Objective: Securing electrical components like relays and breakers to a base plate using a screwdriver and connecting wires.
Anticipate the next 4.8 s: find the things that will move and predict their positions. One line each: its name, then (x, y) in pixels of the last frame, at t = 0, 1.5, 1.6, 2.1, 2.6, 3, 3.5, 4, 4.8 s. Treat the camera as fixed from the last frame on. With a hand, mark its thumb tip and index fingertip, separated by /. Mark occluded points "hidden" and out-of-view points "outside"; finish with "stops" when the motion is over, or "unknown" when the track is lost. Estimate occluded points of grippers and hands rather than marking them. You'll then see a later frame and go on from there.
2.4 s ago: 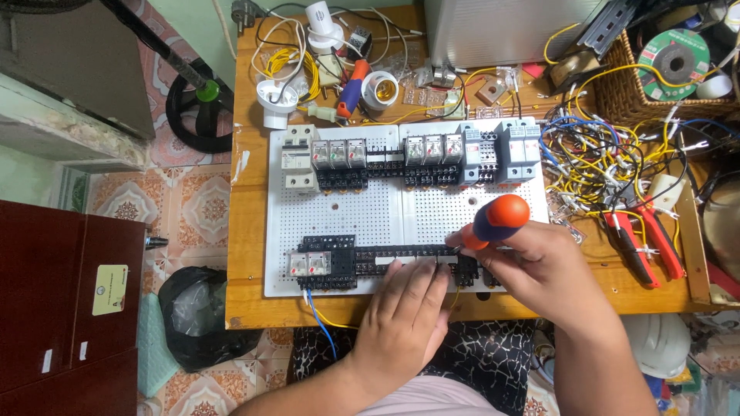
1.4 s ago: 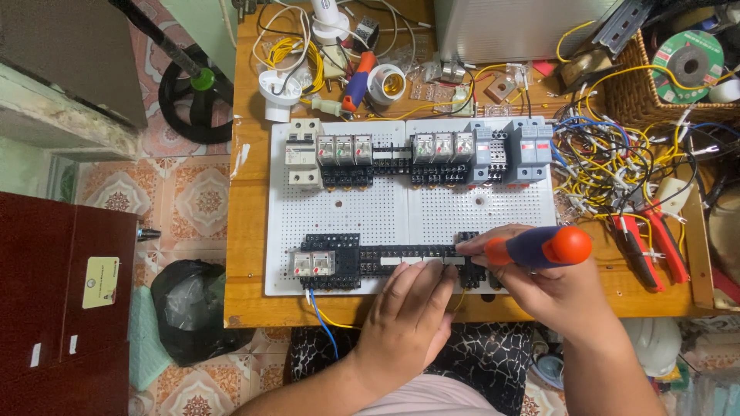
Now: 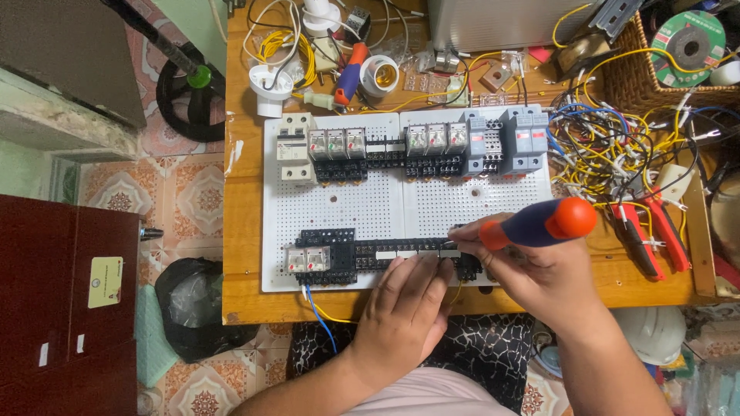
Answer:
orange and blue screwdriver: (511, 231) (593, 237) (513, 256) (349, 273) (402, 262) (426, 266) (424, 262) (422, 263) (411, 264)
left hand: (445, 305)/(450, 267) (441, 314)/(439, 282) (431, 324)/(397, 276) (371, 290)/(293, 235) (431, 279)/(387, 218) (455, 281)/(428, 222) (453, 278)/(424, 216) (454, 281)/(422, 213) (445, 283)/(405, 212)
right hand: (471, 249)/(461, 236) (484, 254)/(490, 247) (476, 264)/(461, 252) (439, 235)/(434, 231) (434, 237)/(434, 242) (431, 235)/(448, 245) (442, 237)/(448, 243) (441, 236)/(445, 241) (439, 233)/(430, 234)

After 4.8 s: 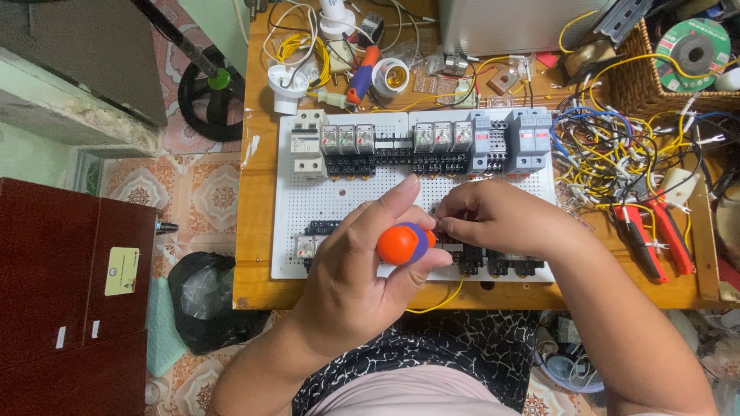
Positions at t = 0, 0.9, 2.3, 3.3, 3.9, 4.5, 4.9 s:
orange and blue screwdriver: (413, 242) (440, 221) (407, 211) (428, 218) (452, 244) (439, 226) (456, 224)
left hand: (445, 262)/(408, 191) (468, 242)/(449, 167) (443, 236)/(400, 153) (457, 242)/(431, 165) (461, 260)/(482, 211) (467, 250)/(476, 215) (455, 253)/(489, 220)
right hand: (444, 227)/(435, 228) (443, 229)/(461, 242) (439, 242)/(444, 239) (441, 260)/(446, 249) (459, 208)/(446, 211) (447, 226)/(426, 210) (440, 218)/(428, 214)

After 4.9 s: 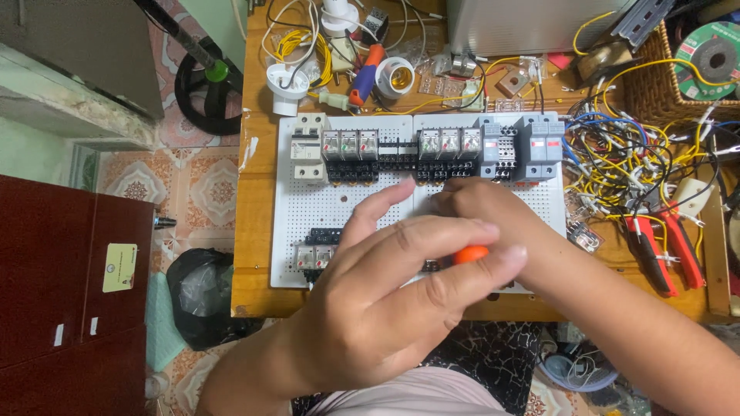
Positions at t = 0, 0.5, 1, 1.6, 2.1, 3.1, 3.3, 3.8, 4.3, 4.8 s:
orange and blue screwdriver: (468, 254) (466, 261) (450, 257) (431, 247) (421, 272) hidden hidden hidden hidden hidden
small metal terminal screw: hidden hidden hidden hidden (547, 238) (503, 323) (483, 318) (477, 339) (489, 354) (476, 344)
left hand: (466, 284)/(505, 253) (447, 307)/(499, 259) (431, 280)/(487, 257) (436, 281)/(480, 255) (420, 278)/(458, 226) (455, 373)/(457, 357) (478, 347)/(468, 325) (472, 356)/(471, 346) (479, 373)/(479, 362) (464, 354)/(465, 350)
right hand: (445, 226)/(431, 221) (446, 222)/(442, 220) (465, 246)/(459, 253) (467, 227)/(466, 233) (556, 241)/(536, 236) (511, 328)/(497, 320) (494, 323)/(484, 313) (484, 341)/(488, 332) (492, 355)/(496, 347) (478, 353)/(483, 329)

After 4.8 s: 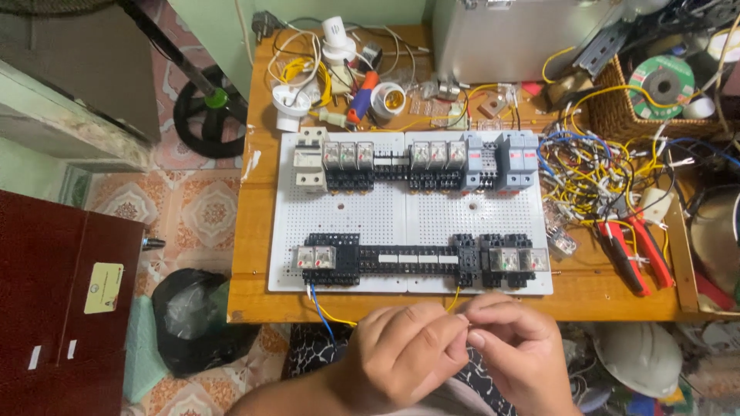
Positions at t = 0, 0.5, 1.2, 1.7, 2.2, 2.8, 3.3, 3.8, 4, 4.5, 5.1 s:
orange and blue screwdriver: hidden (408, 316) (402, 296) (400, 258) (425, 227) (354, 207) (424, 148) (421, 141) (425, 142) (435, 146) (450, 146)
small metal terminal screw: (468, 328) (448, 299) (443, 285) (445, 260) hidden hidden (435, 246) stops
left hand: (458, 327)/(459, 323) (441, 308)/(441, 300) (437, 293)/(437, 291) (439, 263)/(438, 262) (436, 240)/(431, 248) (443, 246)/(430, 244) (431, 134)/(440, 78) (432, 114)/(437, 75) (436, 112)/(443, 76) (456, 116)/(463, 77) (468, 162)/(481, 99)
right hand: (470, 343)/(474, 318) (451, 317)/(453, 300) (442, 298)/(450, 289) (450, 263)/(454, 250) (453, 268)/(451, 261) (452, 264)/(449, 257) (449, 260)/(444, 249) (451, 260)/(442, 253) stops

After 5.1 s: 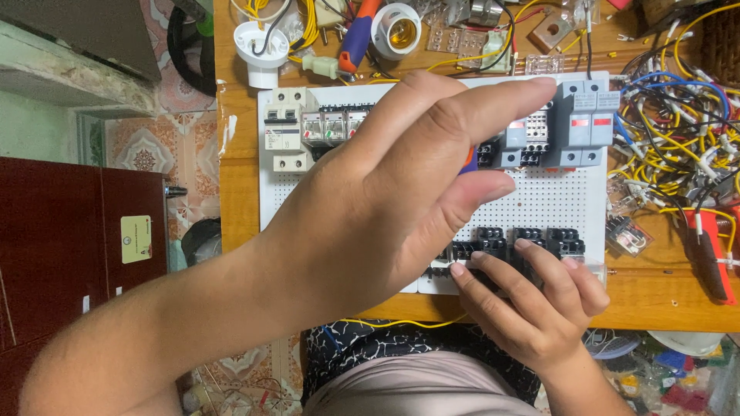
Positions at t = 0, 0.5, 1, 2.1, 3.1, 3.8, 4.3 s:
orange and blue screwdriver: (467, 165) (470, 170) (477, 170) (453, 154) (395, 145) (263, 240) (225, 253)
left hand: (498, 186)/(533, 87) (495, 192)/(535, 97) (501, 190)/(535, 103) (490, 133)/(523, 46) (417, 139)/(429, 63) (210, 257)/(198, 178) (157, 269)/(161, 233)
right hand: (470, 281)/(458, 270) (469, 281)/(458, 270) (473, 283)/(458, 269) (470, 281)/(457, 269) (468, 254)/(472, 238) (437, 208)/(452, 215) (441, 222)/(448, 217)

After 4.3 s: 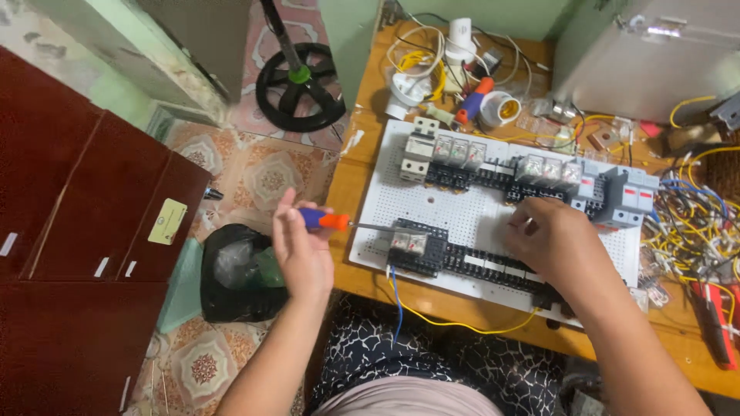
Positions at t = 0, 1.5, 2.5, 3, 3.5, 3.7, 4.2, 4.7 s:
left hand: (288, 213)/(291, 193) (286, 222)/(285, 202) (290, 217)/(289, 199) (290, 218)/(288, 200) (292, 220)/(289, 204) stops
right hand: (509, 233)/(514, 232) (521, 254)/(528, 242) (516, 270)/(497, 249) (523, 262)/(497, 244) (520, 261)/(491, 238) (521, 258)/(504, 237) (528, 285)/(528, 244) (523, 271)/(521, 241)

